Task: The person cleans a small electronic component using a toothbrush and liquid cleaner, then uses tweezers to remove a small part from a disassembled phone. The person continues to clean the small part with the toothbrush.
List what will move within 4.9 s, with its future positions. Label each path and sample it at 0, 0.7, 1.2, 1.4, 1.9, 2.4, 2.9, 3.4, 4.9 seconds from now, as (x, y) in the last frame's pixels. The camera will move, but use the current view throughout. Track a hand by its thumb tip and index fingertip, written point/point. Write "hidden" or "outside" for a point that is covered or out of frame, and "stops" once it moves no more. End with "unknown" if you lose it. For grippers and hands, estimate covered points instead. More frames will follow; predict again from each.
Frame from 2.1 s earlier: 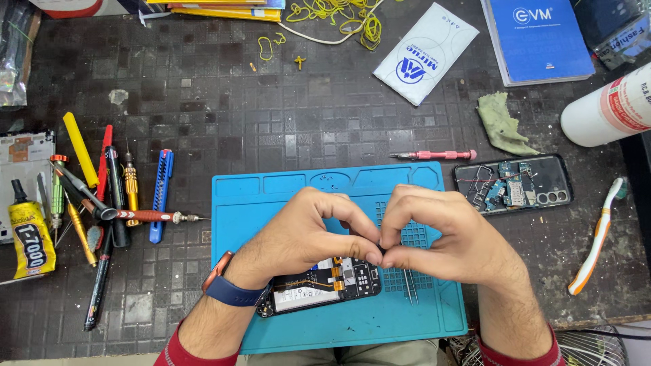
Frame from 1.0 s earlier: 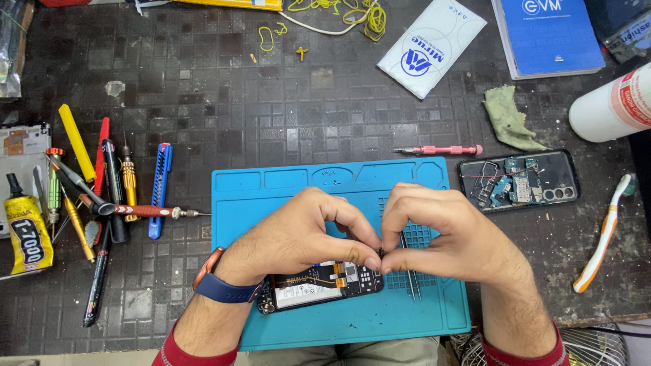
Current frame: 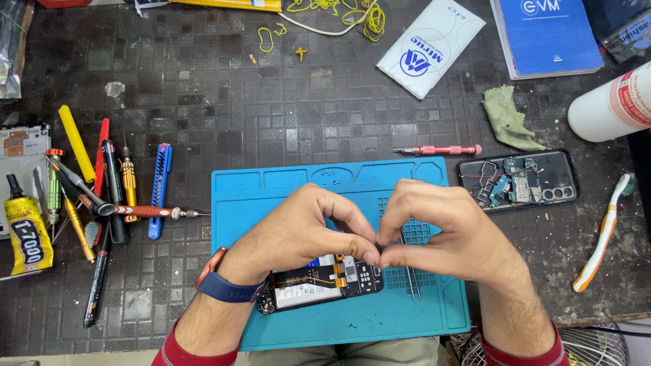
small black electronic component: (378, 248) (379, 259) (384, 262) (384, 263) (386, 251) (389, 231) (381, 223) stops
left hand: (372, 257)/(374, 249) (372, 268)/(372, 257) (374, 269)/(372, 259) (375, 270)/(371, 259) (376, 258)/(376, 247) (376, 234)/(375, 231) (370, 221)/(366, 233) (369, 219)/(369, 232) (374, 223)/(375, 217)
right hand: (383, 265)/(391, 239) (380, 277)/(384, 251) (384, 280)/(393, 254) (383, 277)/(393, 255) (381, 260)/(394, 243) (379, 250)/(397, 223) (381, 235)/(395, 215) (378, 236)/(392, 216) (377, 230)/(392, 212)

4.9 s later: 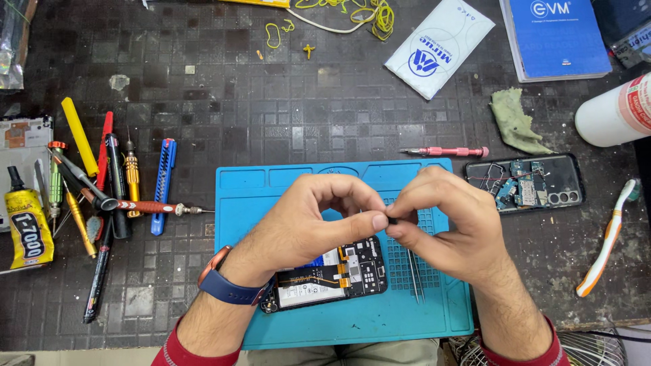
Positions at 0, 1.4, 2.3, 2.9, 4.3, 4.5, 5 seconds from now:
white and orange toothbrush: (612, 233) (612, 233) (612, 233) (617, 290) (431, 316) (433, 316) (443, 313)
small black electronic component: (392, 221) (394, 230) (402, 260) (399, 255) (421, 255) (423, 257) (430, 268)
left hand: (382, 222)/(382, 216) (387, 237)/(387, 229) (393, 265)/(395, 256) (394, 257)/(386, 250) (413, 260)/(422, 248) (413, 263)/(423, 251) (419, 270)/(426, 261)
right hand: (385, 229)/(400, 211) (408, 225)/(409, 215) (603, 231)/outside (608, 308)/(619, 288) (424, 332)/(443, 307) (426, 331)/(447, 309) (437, 335)/(455, 317)

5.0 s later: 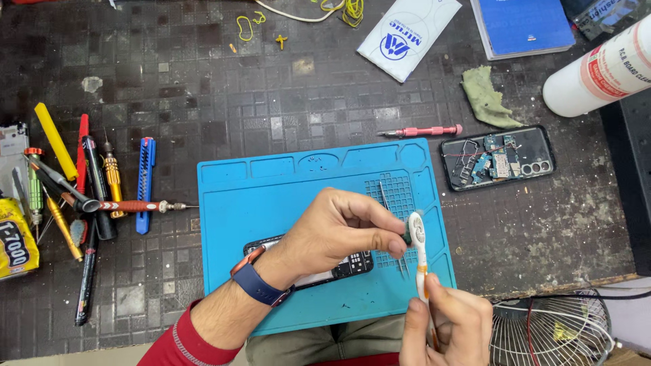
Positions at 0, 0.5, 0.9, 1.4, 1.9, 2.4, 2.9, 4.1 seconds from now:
white and orange toothbrush: (422, 281) (411, 297) (412, 296) (417, 299) (417, 302) (444, 322) (409, 303) (422, 321)
small black electronic component: (405, 238) (394, 230) (393, 230) (397, 238) (395, 241) (387, 231) (390, 236) (388, 243)
left hand: (394, 240)/(401, 231) (387, 232)/(394, 221) (386, 233)/(392, 220) (389, 242)/(400, 229) (387, 247)/(396, 233) (377, 229)/(389, 223) (383, 238)/(393, 231) (383, 242)/(392, 234)
right hand: (420, 303)/(435, 284) (414, 311)/(427, 294) (413, 310)/(427, 294) (415, 311)/(432, 296) (416, 322)/(432, 308) (438, 336)/(460, 317) (413, 321)/(429, 305) (417, 332)/(432, 300)

